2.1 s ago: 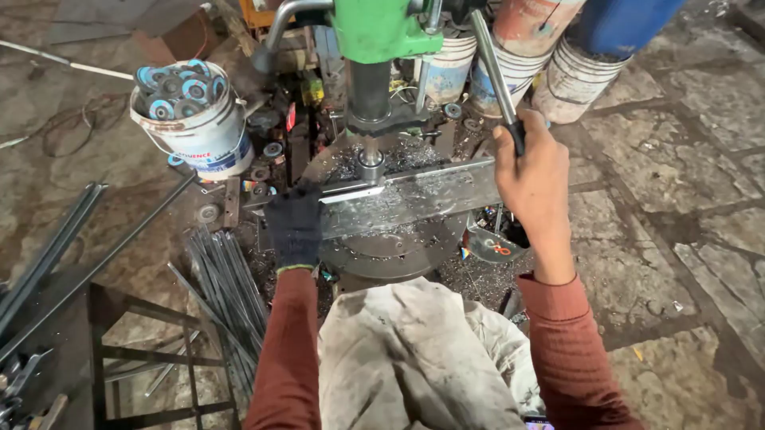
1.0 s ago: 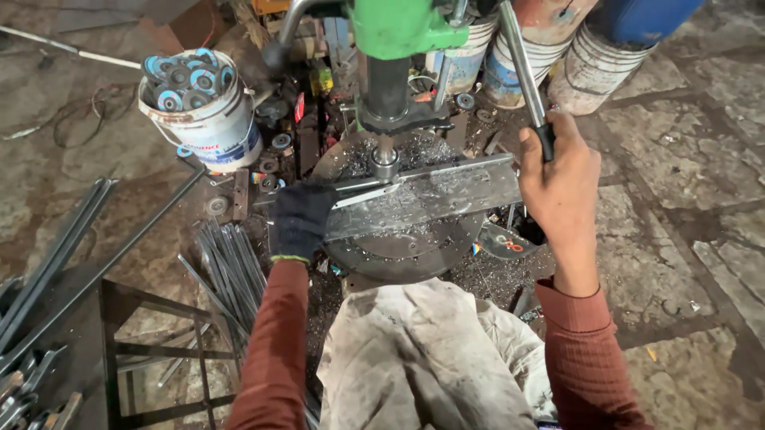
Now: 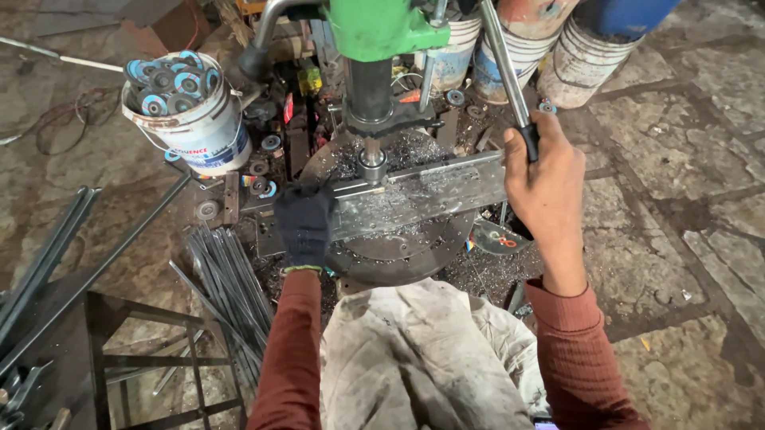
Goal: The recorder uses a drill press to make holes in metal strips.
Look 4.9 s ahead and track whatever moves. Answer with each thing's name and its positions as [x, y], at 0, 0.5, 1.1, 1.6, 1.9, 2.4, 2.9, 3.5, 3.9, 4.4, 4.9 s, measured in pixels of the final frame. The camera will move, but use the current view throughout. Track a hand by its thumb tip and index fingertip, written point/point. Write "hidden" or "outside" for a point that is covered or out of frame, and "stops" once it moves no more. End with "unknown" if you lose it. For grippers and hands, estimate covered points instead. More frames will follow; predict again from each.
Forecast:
drill press feed handle: [508, 72] [488, 76] [477, 52] [505, 76] [499, 75] [488, 79] [479, 70] [494, 80] [516, 76] stops
short shiny metal strip: [325, 196] [327, 198] [326, 200] [321, 205] [357, 194] [360, 192] [365, 195] [361, 198] [341, 218] stops
left hand: [325, 203]/[326, 196] [331, 202]/[330, 199] [333, 205]/[327, 200] [309, 211]/[306, 200] [350, 201]/[340, 193] [354, 199]/[349, 191] [357, 201]/[352, 194] [359, 204]/[349, 205] [317, 217]/[320, 213] [324, 213]/[326, 209] [316, 212]/[314, 209]
right hand: [509, 130]/[520, 124] [477, 124]/[481, 136] [467, 99]/[471, 104] [502, 125]/[515, 135] [500, 124]/[509, 131] [482, 126]/[489, 140] [468, 108]/[472, 113] [493, 134]/[501, 140] [514, 125]/[528, 122] [511, 124]/[524, 128] [510, 129]/[524, 133]

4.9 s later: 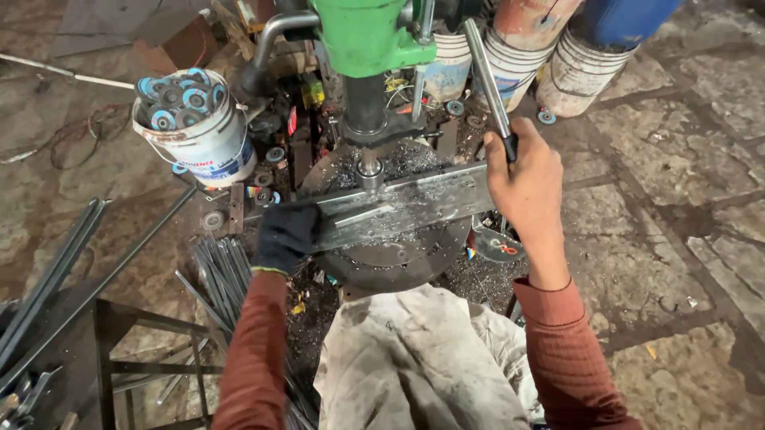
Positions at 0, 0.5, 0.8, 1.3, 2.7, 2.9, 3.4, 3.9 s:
drill press feed handle: [489, 86] [486, 89] [486, 89] [477, 94] [474, 93] [476, 98] [483, 87] [480, 92]
short shiny metal strip: [335, 225] [332, 222] [325, 209] [329, 209] [332, 213] [328, 216] [358, 206] [364, 203]
left hand: [314, 221]/[312, 218] [324, 216]/[323, 199] [323, 213]/[324, 197] [330, 214]/[333, 204] [328, 220]/[324, 211] [328, 222]/[323, 209] [352, 214]/[349, 204] [356, 207]/[348, 198]
right hand: [490, 136]/[504, 139] [487, 138]/[502, 140] [487, 137]/[502, 140] [474, 137]/[484, 148] [467, 127]/[473, 127] [477, 141]/[486, 147] [488, 136]/[499, 139] [479, 140]/[487, 147]

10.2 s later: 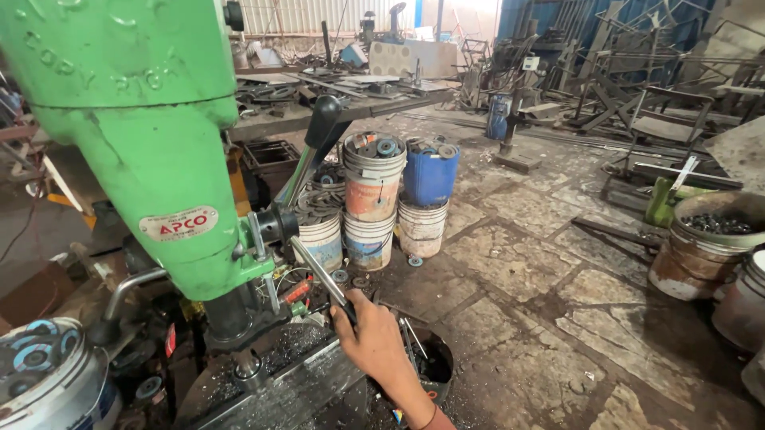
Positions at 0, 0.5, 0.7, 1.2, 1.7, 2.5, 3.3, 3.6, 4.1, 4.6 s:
short shiny metal strip: hidden hidden outside outside outside outside outside [197, 429] outside outside
right hand: [334, 311]/[345, 305] [335, 307]/[340, 295] [334, 303]/[344, 296] [329, 307]/[342, 303] [338, 303]/[352, 306] [335, 305]/[347, 305] [328, 310]/[341, 313] [324, 313]/[337, 310] [326, 310]/[339, 309] [325, 311]/[332, 314]

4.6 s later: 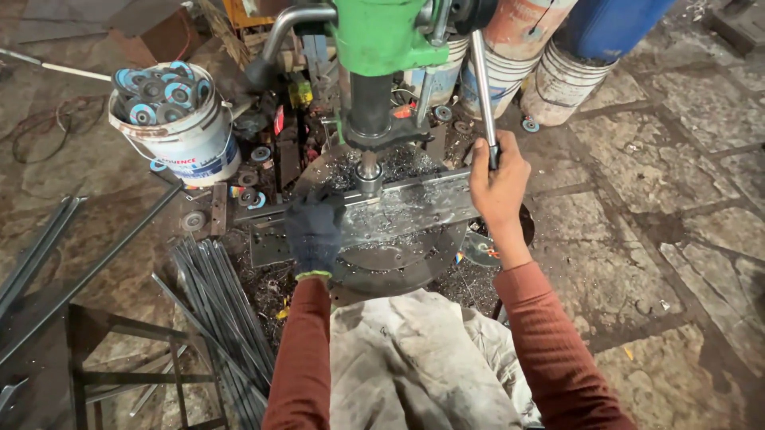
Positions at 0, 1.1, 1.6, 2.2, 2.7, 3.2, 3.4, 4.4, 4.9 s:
drill press feed handle: [485, 96] [505, 85] [508, 86] [499, 92] [489, 97] [478, 86] [478, 85] [495, 81] [500, 60]
short shiny metal strip: [323, 209] [331, 230] [323, 224] [325, 206] [326, 205] [323, 201] [329, 210] hidden hidden
left hand: [343, 210]/[334, 204] [343, 219]/[338, 213] [335, 203]/[333, 202] [339, 207]/[338, 199] [341, 213]/[337, 205] [333, 210]/[329, 199] [339, 210]/[337, 196] [312, 243]/[311, 221] unknown
right hand: [481, 138]/[485, 144] [507, 133]/[515, 135] [509, 136]/[519, 135] [500, 138]/[509, 142] [488, 142]/[494, 147] [470, 127]/[474, 132] [466, 117]/[473, 121] [491, 134]/[511, 129] unknown

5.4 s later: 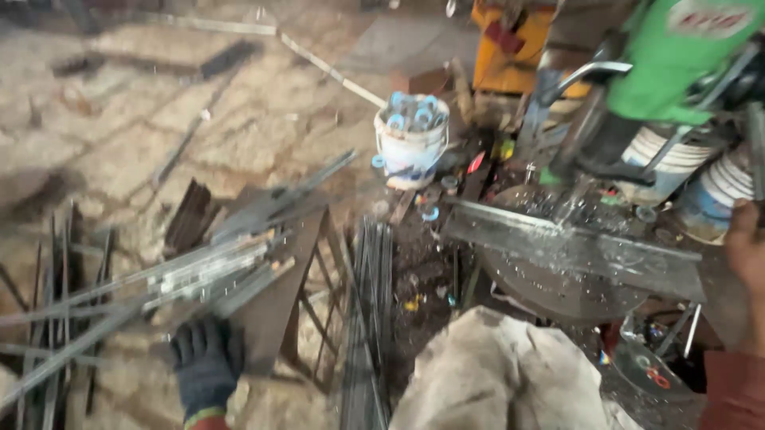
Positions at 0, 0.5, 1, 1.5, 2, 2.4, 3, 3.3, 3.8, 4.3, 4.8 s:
drill press feed handle: [757, 161] [752, 161] [752, 161] outside [745, 177] [732, 183] [723, 184] [715, 185] [728, 182] [715, 186] [699, 176]
short metal strip with rusty ends: [253, 291] [272, 297] [320, 277] [513, 248] [500, 237] stops
left hand: [237, 336]/[210, 316] [260, 321]/[240, 309] [312, 300]/[304, 282] [498, 244]/[502, 238] [491, 233]/[496, 228] [494, 231]/[502, 218] [507, 237]/[510, 227] [505, 242]/[508, 231] [502, 241]/[506, 228] [500, 241]/[506, 228] [500, 239]/[502, 234]
right hand: [747, 218]/[751, 232] [743, 211]/[748, 221] [738, 210]/[753, 219] [749, 221]/outside [726, 221]/[744, 222] [720, 225]/[728, 225] [702, 215]/[704, 233] [690, 216]/[692, 235] [708, 217]/[709, 238] [691, 217]/[691, 229] [677, 198]/[680, 206]

